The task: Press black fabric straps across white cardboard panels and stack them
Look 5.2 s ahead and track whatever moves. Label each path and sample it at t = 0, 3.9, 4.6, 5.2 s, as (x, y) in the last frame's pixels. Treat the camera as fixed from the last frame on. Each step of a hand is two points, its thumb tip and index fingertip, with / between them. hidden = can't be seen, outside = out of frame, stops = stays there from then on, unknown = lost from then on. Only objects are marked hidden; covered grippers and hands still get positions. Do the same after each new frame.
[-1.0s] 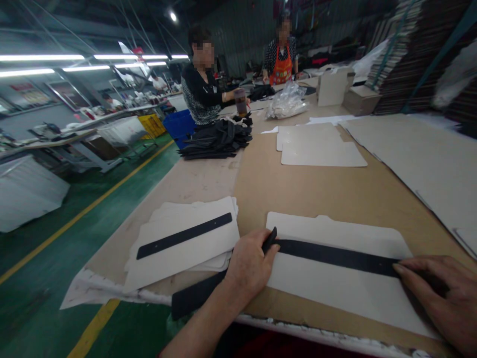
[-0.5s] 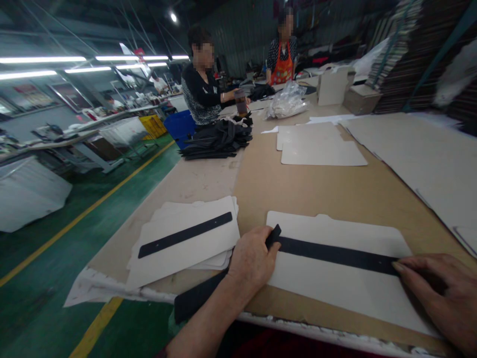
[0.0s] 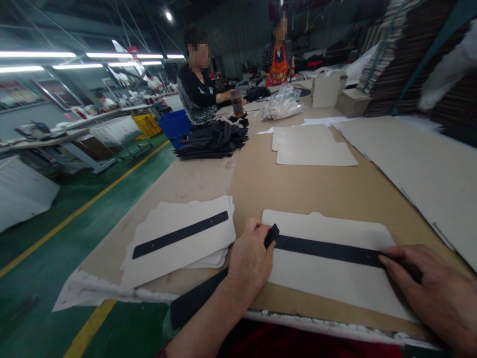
white cardboard panel: (332, 264) (181, 251) stops
black fabric strap: (328, 251) (182, 241) stops
white cardboard panel: (315, 153) hidden (303, 270) (303, 270)
bunch of black fabric straps: (200, 296) (254, 298) (288, 292) (290, 290)
left hand: (270, 243)/(273, 233) (269, 283)/(277, 279) (315, 302)/(316, 293) (319, 301)/(316, 289)

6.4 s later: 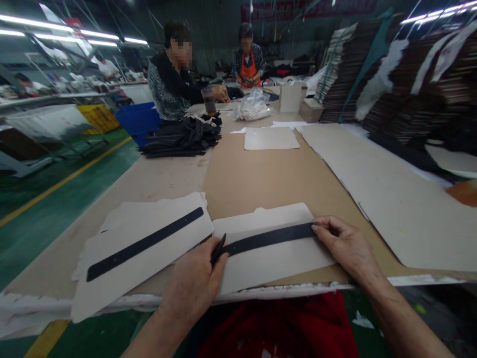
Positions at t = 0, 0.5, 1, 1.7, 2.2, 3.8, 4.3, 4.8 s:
white cardboard panel: (267, 249) (267, 249) (267, 249) (267, 249) (267, 249) (250, 247) (121, 196) (134, 246)
black fabric strap: (268, 238) (267, 240) (265, 240) (273, 240) (273, 239) (253, 226) (113, 182) (137, 238)
bunch of black fabric straps: (218, 252) (217, 250) (216, 249) (226, 250) (229, 248) (153, 291) outside (46, 248)
left hand: (223, 251)/(224, 248) (225, 248)/(224, 243) (225, 247)/(224, 243) (225, 253)/(228, 247) (226, 251)/(230, 243) (176, 280)/(197, 262) outside/(24, 227) (69, 251)/(68, 259)

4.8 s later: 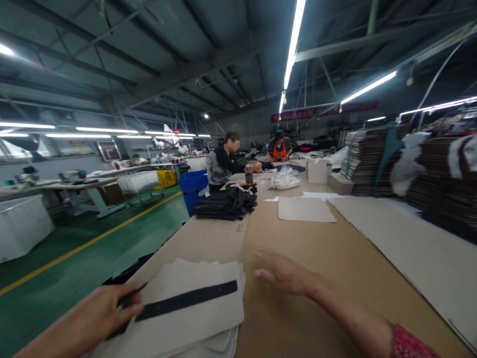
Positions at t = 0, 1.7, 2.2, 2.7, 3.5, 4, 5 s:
white cardboard panel: (307, 214) (330, 273) (362, 344) outside outside stops
white cardboard panel: (302, 201) (315, 237) (337, 272) (331, 292) (337, 298) stops
bunch of black fabric straps: (128, 297) (247, 272) (229, 324) outside outside outside (273, 351)
left hand: (139, 306)/(134, 314) (285, 254)/(281, 251) (290, 315)/(287, 304) unknown
right hand: (256, 275)/(252, 254) (364, 260)/(356, 252) (410, 324)/(393, 304) outside/(419, 352) outside outside outside

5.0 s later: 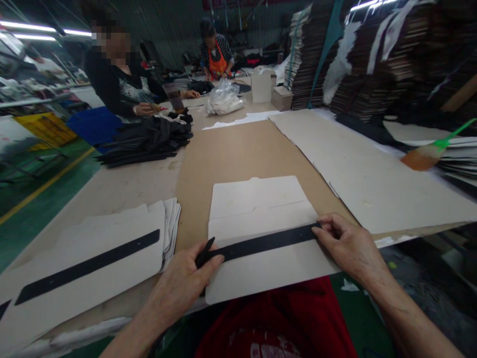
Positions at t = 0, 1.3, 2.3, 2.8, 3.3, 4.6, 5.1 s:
white cardboard panel: (268, 255) (268, 255) (268, 255) (268, 255) (268, 255) (267, 255) (266, 244)
bunch of black fabric straps: (204, 254) (212, 266) (215, 249) (218, 250) (220, 250) (151, 311) (228, 257)
left hand: (223, 254)/(219, 252) (219, 264)/(222, 267) (221, 250)/(220, 257) (221, 251)/(219, 258) (223, 252)/(219, 258) (239, 294)/(237, 250) (209, 266)/(221, 259)
right hand: (315, 227)/(317, 226) (316, 233)/(317, 227) (315, 233)/(317, 225) (316, 232)/(318, 225) (316, 232)/(318, 226) (318, 257)/(298, 240) unknown

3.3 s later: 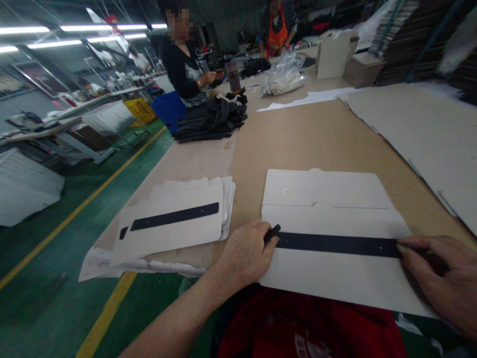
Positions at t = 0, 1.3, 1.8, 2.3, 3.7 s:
white cardboard panel: (335, 260) (331, 257) (338, 246) (375, 119) (299, 103)
black fabric strap: (335, 245) (325, 242) (332, 237) hidden (299, 101)
bunch of black fabric straps: (271, 235) (211, 267) (282, 244) (179, 180) (274, 112)
left hand: (275, 238)/(270, 242) (288, 283)/(288, 239) (263, 247)/(274, 244) (268, 127)/(273, 137) (282, 121)/(274, 116)
right hand: (400, 250)/(402, 242) (404, 282)/(372, 253) unknown

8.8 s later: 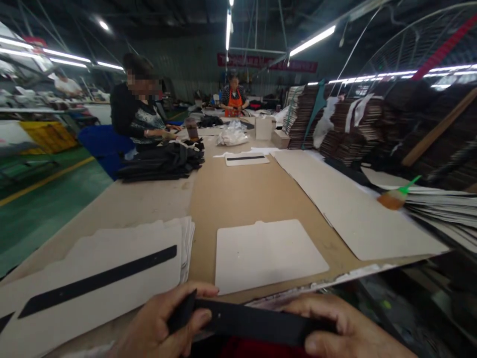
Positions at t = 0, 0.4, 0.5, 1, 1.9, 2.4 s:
black fabric strap: (257, 323) (269, 261) (266, 252) (265, 248) stops
bunch of black fabric straps: (183, 311) (209, 267) (213, 261) (213, 259) stops
left hand: (210, 303)/(213, 290) (226, 268)/(223, 268) (227, 261)/(224, 264) (230, 254)/(226, 259) stops
right hand: (308, 343)/(286, 316) (317, 256)/(315, 251) (309, 245)/(310, 240) (304, 239)/(305, 234) stops

